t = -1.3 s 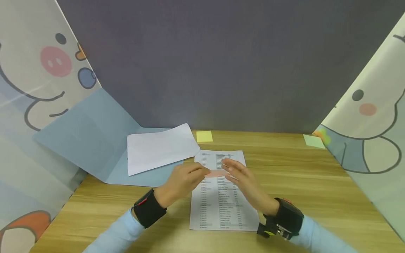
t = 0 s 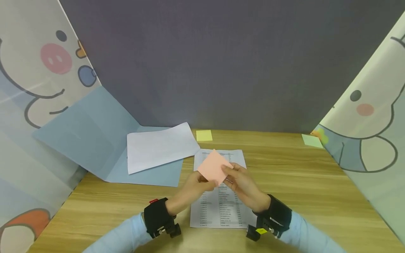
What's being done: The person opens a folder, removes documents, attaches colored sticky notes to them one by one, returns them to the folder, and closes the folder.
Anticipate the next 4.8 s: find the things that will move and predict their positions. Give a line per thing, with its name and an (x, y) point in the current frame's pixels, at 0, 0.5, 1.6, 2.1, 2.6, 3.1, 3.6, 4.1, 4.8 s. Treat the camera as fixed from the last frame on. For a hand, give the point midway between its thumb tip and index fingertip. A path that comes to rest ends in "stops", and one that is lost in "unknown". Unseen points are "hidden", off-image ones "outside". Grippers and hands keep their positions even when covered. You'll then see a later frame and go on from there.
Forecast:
pink sticky note pad: (215, 167) (218, 168) (214, 176) (217, 177) (219, 176) (219, 177) (218, 178) (218, 188) (221, 194)
left hand: (216, 182) (206, 169) (206, 179) (208, 178) (216, 182) (219, 190) (217, 190) (213, 187) (218, 191)
right hand: (223, 169) (219, 179) (223, 170) (219, 165) (219, 164) (219, 166) (219, 167) (217, 181) (216, 182)

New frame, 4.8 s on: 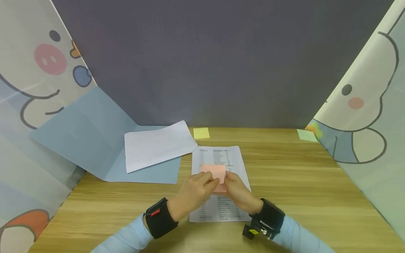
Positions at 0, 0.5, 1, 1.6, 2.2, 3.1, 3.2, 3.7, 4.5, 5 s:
pink sticky note pad: (219, 188) (218, 186) (218, 186) (216, 186) (225, 147) (218, 133) stops
single pink sticky note: (215, 174) (215, 171) (217, 171) (216, 173) (205, 174) (200, 177) (201, 178) (199, 173) (197, 173) (201, 170)
left hand: (216, 185) (215, 181) (216, 181) (212, 179) (205, 181) (199, 185) (200, 185) (198, 179) (202, 183) (204, 185)
right hand: (214, 177) (214, 175) (212, 175) (213, 178) (227, 151) (224, 132) unknown

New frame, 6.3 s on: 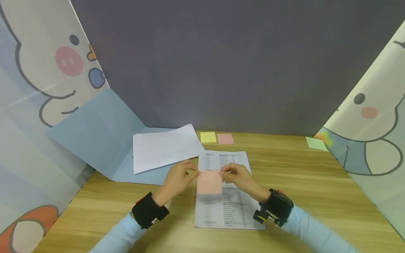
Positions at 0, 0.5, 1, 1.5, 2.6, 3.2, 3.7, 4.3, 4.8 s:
single pink sticky note: (209, 183) (220, 175) (223, 169) stops
left hand: (199, 175) (209, 168) (212, 163) (212, 162) (212, 161) (211, 161) (214, 158) (211, 160) (210, 161)
right hand: (221, 177) (227, 166) (233, 165) (231, 164) (232, 164) (230, 165) (229, 164) stops

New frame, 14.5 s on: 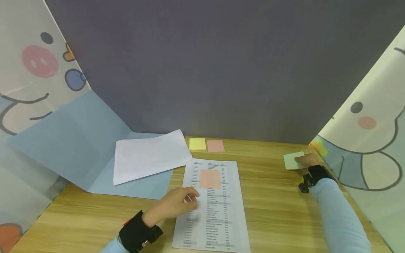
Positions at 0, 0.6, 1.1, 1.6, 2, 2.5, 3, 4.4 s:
light green sticky note pad: (294, 161) (285, 159) (244, 173) (215, 191) (211, 176) (211, 171) (210, 173) (206, 177)
left hand: (198, 206) (197, 206) (197, 203) (202, 195) (200, 184) (201, 181) (199, 174) (207, 190)
right hand: (305, 160) (297, 154) (248, 167) (213, 183) (214, 166) (212, 163) (210, 164) (209, 167)

